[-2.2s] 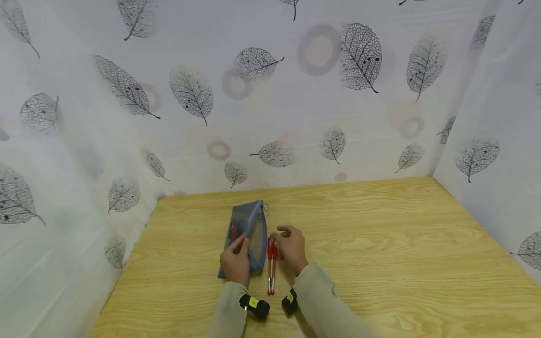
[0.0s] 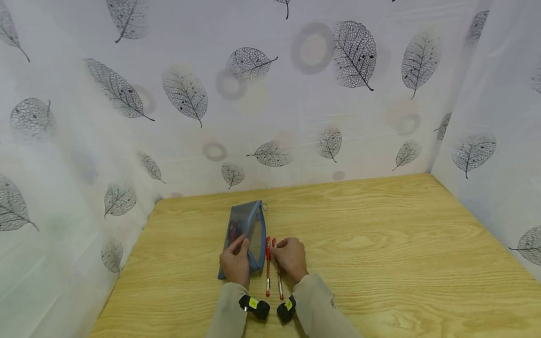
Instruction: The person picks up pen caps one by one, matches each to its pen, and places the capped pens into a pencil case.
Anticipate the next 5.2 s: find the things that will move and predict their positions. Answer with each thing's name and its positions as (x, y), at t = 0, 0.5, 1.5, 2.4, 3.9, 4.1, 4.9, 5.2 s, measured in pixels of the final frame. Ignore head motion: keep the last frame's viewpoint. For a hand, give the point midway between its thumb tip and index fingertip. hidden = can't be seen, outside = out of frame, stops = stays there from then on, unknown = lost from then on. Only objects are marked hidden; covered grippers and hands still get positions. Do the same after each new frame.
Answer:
red capped pen: (278, 269) (278, 267) (276, 263) (277, 256) hidden hidden hidden hidden
right hand: (273, 250) (273, 248) (276, 244) (279, 237) (264, 227) (266, 230) (267, 245) (267, 249)

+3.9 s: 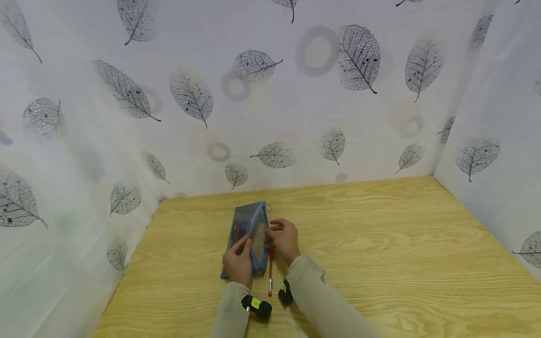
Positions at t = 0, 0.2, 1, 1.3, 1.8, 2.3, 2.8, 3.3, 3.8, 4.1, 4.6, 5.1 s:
red capped pen: (270, 267) (270, 267) (271, 266) (270, 267) (275, 268) (270, 268) (273, 265) (272, 257) (267, 235) (257, 237) hidden hidden
right hand: (267, 227) (269, 230) (270, 245) (270, 249) (269, 253) (268, 249) (270, 246) (272, 238) (269, 219) (261, 226) (261, 228) (268, 228)

